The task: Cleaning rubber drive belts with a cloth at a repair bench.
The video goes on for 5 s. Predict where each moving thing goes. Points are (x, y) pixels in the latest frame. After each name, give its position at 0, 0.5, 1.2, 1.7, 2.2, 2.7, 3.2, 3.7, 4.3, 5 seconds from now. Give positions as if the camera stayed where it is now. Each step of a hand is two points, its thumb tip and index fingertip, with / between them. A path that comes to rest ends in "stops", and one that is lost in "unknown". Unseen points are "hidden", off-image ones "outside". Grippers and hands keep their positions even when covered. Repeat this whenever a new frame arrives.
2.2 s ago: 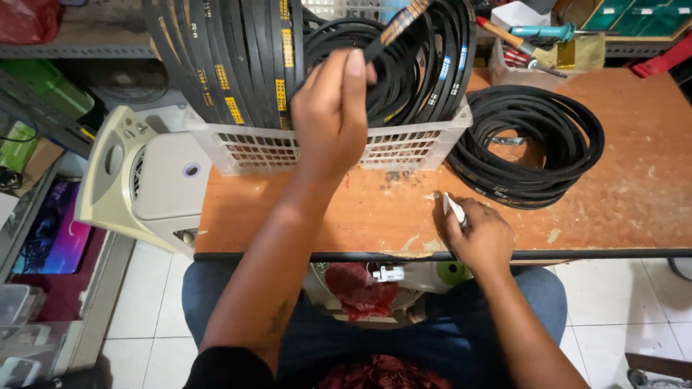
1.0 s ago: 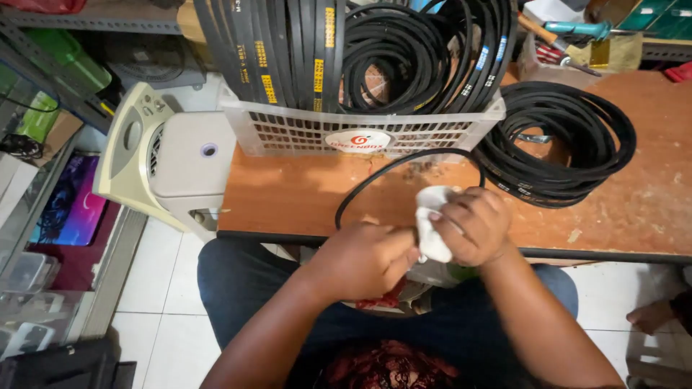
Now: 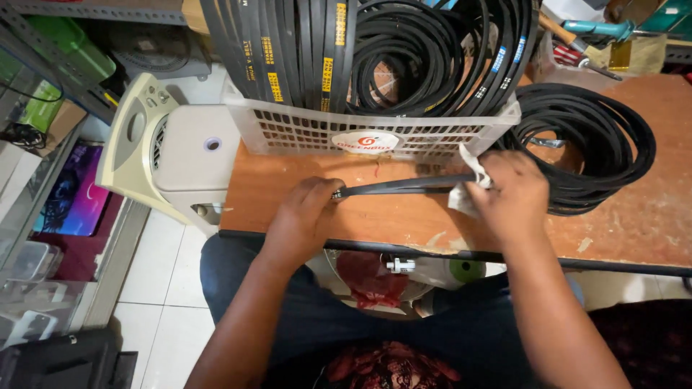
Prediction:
black rubber drive belt: (409, 186) (432, 205) (408, 205) (420, 203) (452, 239) (393, 200) (374, 208) (370, 209) (367, 211) (461, 227)
white wiping cloth: (469, 182) (495, 208) (460, 206) (495, 195) (464, 240) (529, 255) (515, 204) (474, 216) (454, 222) (488, 328)
left hand: (331, 202)/(340, 185) (434, 243)/(445, 208) (381, 207)/(383, 184) (327, 203)/(342, 182) (442, 233)/(414, 176) (417, 209)/(387, 157) (408, 206)/(379, 161) (408, 206)/(381, 168) (410, 208)/(371, 163) (451, 223)/(446, 194)
right hand: (463, 173)/(480, 173) (484, 208)/(510, 199) (456, 205)/(476, 201) (501, 196)/(509, 190) (480, 224)/(451, 192) (544, 240)/(540, 231) (511, 213)/(541, 190) (463, 228)/(456, 214) (450, 244)/(466, 221) (452, 326)/(463, 280)

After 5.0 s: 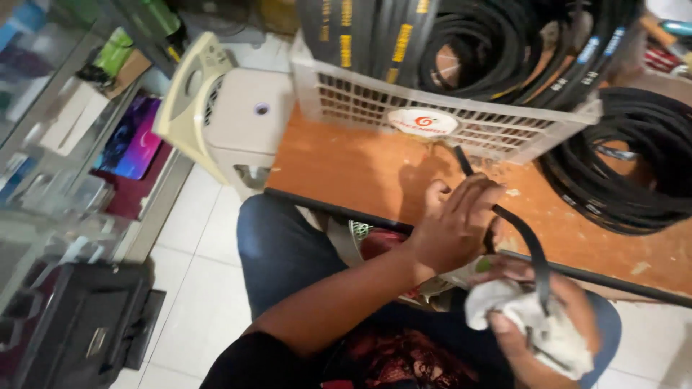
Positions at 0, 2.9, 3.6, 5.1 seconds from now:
black rubber drive belt: (514, 221) (528, 307) (480, 294) (533, 238)
white wiping cloth: (530, 324) (617, 340) (557, 314) hidden
left hand: (499, 219)/(499, 188) (456, 288)/(485, 244) (455, 303)/(449, 267) (502, 302)/(504, 208)
right hand: (491, 315)/(509, 273) (607, 326)/(611, 345) (517, 311)/(523, 290) unknown

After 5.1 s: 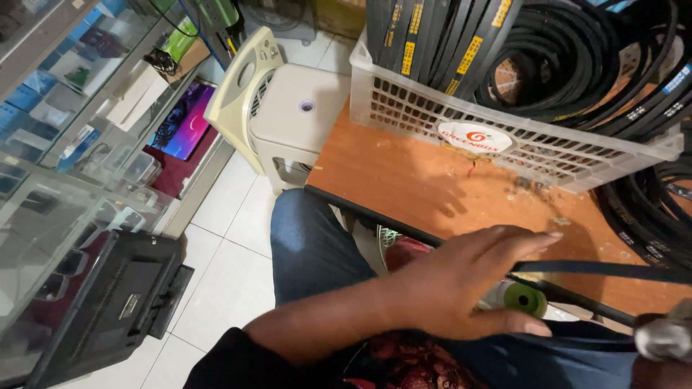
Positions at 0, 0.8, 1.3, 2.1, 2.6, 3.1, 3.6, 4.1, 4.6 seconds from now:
black rubber drive belt: (584, 270) (543, 266) (491, 234) (480, 295) (503, 288) (585, 340) (572, 371) (596, 314) (632, 291)
white wiping cloth: hidden (546, 319) (528, 328) (503, 314) (565, 302) (655, 342) (631, 352) (676, 340) outside
left hand: (539, 331)/(554, 234) (547, 312)/(592, 241) (530, 293)/(555, 245) (543, 382)/(534, 301) (543, 379)/(539, 252) (574, 334)/(629, 287) (546, 368)/(558, 330) (578, 316)/(616, 284) (516, 293)/(527, 260)

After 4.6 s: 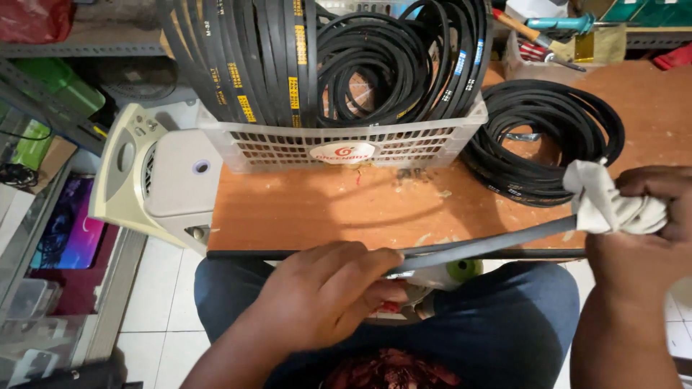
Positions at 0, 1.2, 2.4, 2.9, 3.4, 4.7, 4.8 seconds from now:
black rubber drive belt: (487, 244) (421, 223) (442, 232) (467, 231) (467, 216) (406, 204) (396, 200)
white wiping cloth: (608, 202) (457, 239) (518, 246) (530, 239) (563, 213) (485, 204) (483, 203)
left hand: (394, 288)/(391, 256) (436, 240)/(405, 226) (456, 292)/(462, 250) (470, 274)/(459, 233) (386, 238)/(385, 226) (329, 193)/(335, 199) (308, 187)/(323, 194)
right hand: (588, 173)/(618, 193) (433, 237)/(478, 210) (510, 262)/(518, 228) (519, 248)/(524, 210) (553, 216)/(554, 241) (483, 205)/(485, 194) (479, 202)/(482, 190)

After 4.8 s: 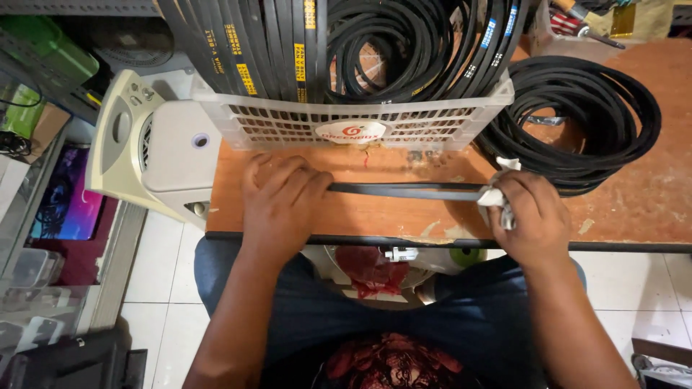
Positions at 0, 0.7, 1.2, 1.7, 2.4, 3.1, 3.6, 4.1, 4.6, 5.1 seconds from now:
black rubber drive belt: (405, 190) (396, 199) (404, 171) (353, 185) (292, 180) (364, 209) (202, 192) (429, 275) (430, 246) (425, 245)
white wiping cloth: (498, 197) (429, 218) (484, 220) (406, 253) (400, 243) (480, 195) (416, 268) (532, 240) (436, 295) (515, 265)
left hand: (311, 174)/(327, 181) (339, 189)/(345, 181) (302, 159)/(301, 148) (391, 211)/(385, 173) (328, 205)/(360, 221) (398, 230)/(412, 208) (236, 191)/(260, 193) (440, 300)/(442, 256) (444, 273)/(415, 233) (409, 299)/(393, 231)
right hand: (494, 195)/(498, 182) (439, 196)/(447, 177) (490, 190)/(511, 173) (397, 271)/(396, 241) (409, 253)/(399, 243) (481, 232)/(470, 201) (442, 269)/(441, 243) (531, 325)/(523, 269) (453, 308)/(469, 237) (606, 181)/(606, 180)

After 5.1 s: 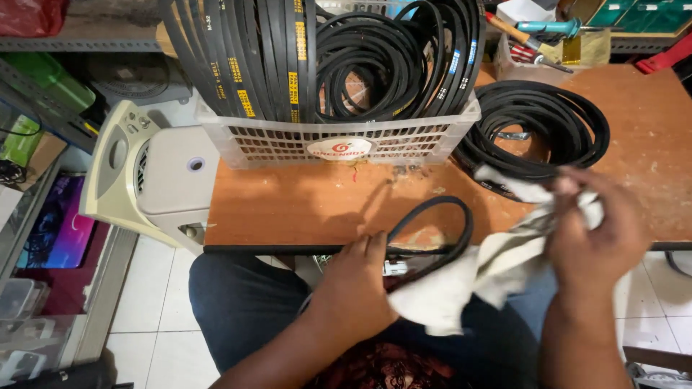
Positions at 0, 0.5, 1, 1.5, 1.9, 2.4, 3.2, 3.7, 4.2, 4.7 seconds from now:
black rubber drive belt: (416, 246) (429, 264) (432, 222) (395, 302) (326, 216) (394, 212) (434, 254) (448, 272) (471, 242) (433, 261)
white wiping cloth: (497, 259) (488, 250) (424, 251) (486, 233) (579, 193) (480, 213) (433, 278) (498, 233) (434, 285) (454, 270)
left hand: (403, 297)/(386, 235) (437, 297)/(421, 247) (411, 290)/(396, 263) (365, 302)/(361, 267) (339, 253)/(339, 213) (412, 256)/(412, 209) (421, 296)/(430, 250) (431, 302)/(435, 266) (418, 301)/(413, 294) (412, 289)/(385, 309)
right hand: (568, 179)/(568, 178) (531, 243)/(528, 233) (427, 288)/(413, 262) (529, 193)/(520, 204) (607, 167)/(596, 154) (511, 220)/(506, 162) (428, 262)/(424, 233) (539, 214)/(518, 195) (400, 319)/(406, 295) (493, 259)/(476, 242)

